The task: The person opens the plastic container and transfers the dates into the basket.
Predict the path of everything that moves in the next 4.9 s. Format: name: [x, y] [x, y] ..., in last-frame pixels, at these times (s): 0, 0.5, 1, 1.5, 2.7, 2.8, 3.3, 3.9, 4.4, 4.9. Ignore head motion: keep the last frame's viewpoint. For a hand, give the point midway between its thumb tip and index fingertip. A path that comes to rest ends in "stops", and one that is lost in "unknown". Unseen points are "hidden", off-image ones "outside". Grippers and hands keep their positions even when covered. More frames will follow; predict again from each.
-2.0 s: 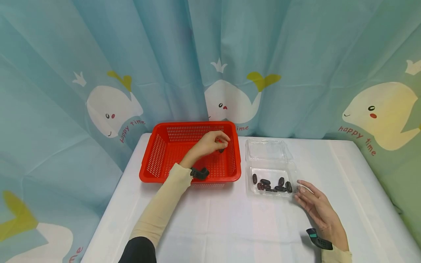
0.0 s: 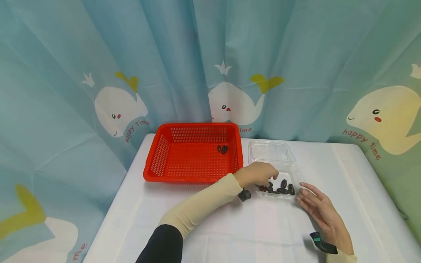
dark oval date: [270, 184] [270, 183] [270, 183] [271, 183] [264, 168] [262, 167] [248, 157] [230, 142] [220, 139] [213, 142]
left hand: [272, 183] [269, 186] [269, 185] [270, 185] [266, 172] [264, 169] [250, 158] [231, 143] [221, 139] [214, 141]

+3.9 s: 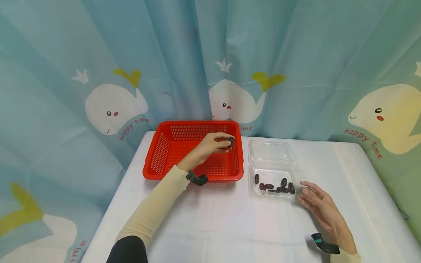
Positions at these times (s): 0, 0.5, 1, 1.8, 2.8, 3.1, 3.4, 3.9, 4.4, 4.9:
dark oval date: [231, 141] [220, 138] [214, 141] [211, 145] stops
left hand: [232, 141] [221, 137] [214, 139] [211, 143] [213, 145] [212, 145] [213, 141] [218, 140] [236, 147] [256, 156]

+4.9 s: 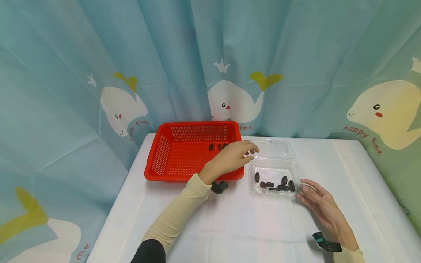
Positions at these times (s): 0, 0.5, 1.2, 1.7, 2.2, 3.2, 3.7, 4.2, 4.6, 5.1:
dark oval date: [284, 180] [284, 180] [284, 180] [284, 180] [286, 179] [284, 174] [279, 167] [267, 157] [256, 151] [234, 144]
left hand: [255, 155] [272, 160] [287, 170] [288, 176] [287, 179] [285, 176] [282, 166] [271, 155] [259, 149] [237, 141]

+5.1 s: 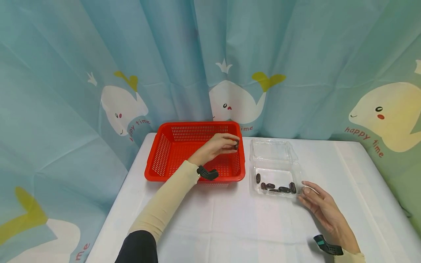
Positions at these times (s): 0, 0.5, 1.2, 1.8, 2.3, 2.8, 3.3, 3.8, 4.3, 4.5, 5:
dark oval date: [236, 145] [214, 142] [206, 146] stops
left hand: [238, 142] [216, 139] [205, 143] [206, 145] [205, 143] [215, 139] [239, 151] [261, 165] [271, 178] [271, 180] [274, 186]

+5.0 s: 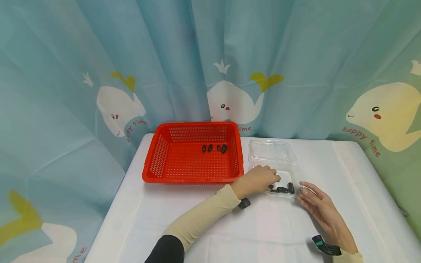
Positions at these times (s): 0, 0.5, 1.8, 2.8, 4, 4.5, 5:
dark brown date: [270, 186] [271, 185] [285, 183] [254, 163] [202, 140] [197, 141] [197, 145]
left hand: [273, 187] [272, 189] [287, 184] [256, 164] [202, 140] [197, 141] [197, 143]

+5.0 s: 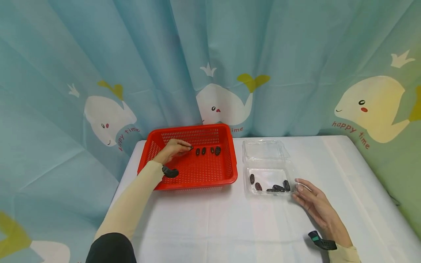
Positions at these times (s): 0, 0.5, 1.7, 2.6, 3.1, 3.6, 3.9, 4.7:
left hand: [190, 147] [189, 150] [197, 149] [229, 151] [252, 162] [268, 170] [274, 173] [279, 184]

